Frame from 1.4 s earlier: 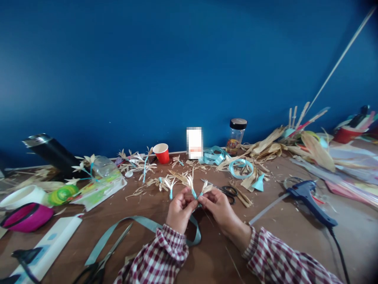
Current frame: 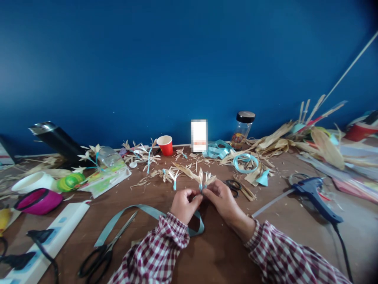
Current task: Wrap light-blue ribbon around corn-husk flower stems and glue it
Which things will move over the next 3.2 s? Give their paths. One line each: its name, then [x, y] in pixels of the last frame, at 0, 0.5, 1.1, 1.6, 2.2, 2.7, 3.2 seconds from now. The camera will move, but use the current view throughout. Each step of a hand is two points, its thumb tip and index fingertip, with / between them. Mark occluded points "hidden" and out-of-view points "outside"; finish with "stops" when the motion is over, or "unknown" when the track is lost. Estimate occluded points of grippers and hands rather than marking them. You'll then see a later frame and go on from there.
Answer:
corn-husk flower with blue-wrapped stem: [201, 180] [197, 179] [193, 179] stops
left hand: [203, 195]/[203, 198] [204, 194]/[203, 198] [203, 189]/[201, 196] [199, 188]/[198, 196] [200, 189]/[200, 193] [200, 188]/[199, 189] [199, 186]/[198, 188]
right hand: [202, 189]/[206, 188] [204, 187]/[205, 189] [205, 186]/[206, 189] [207, 193]/[209, 186] [201, 194]/[200, 197] [202, 197]/[202, 201] [201, 197]/[201, 200]

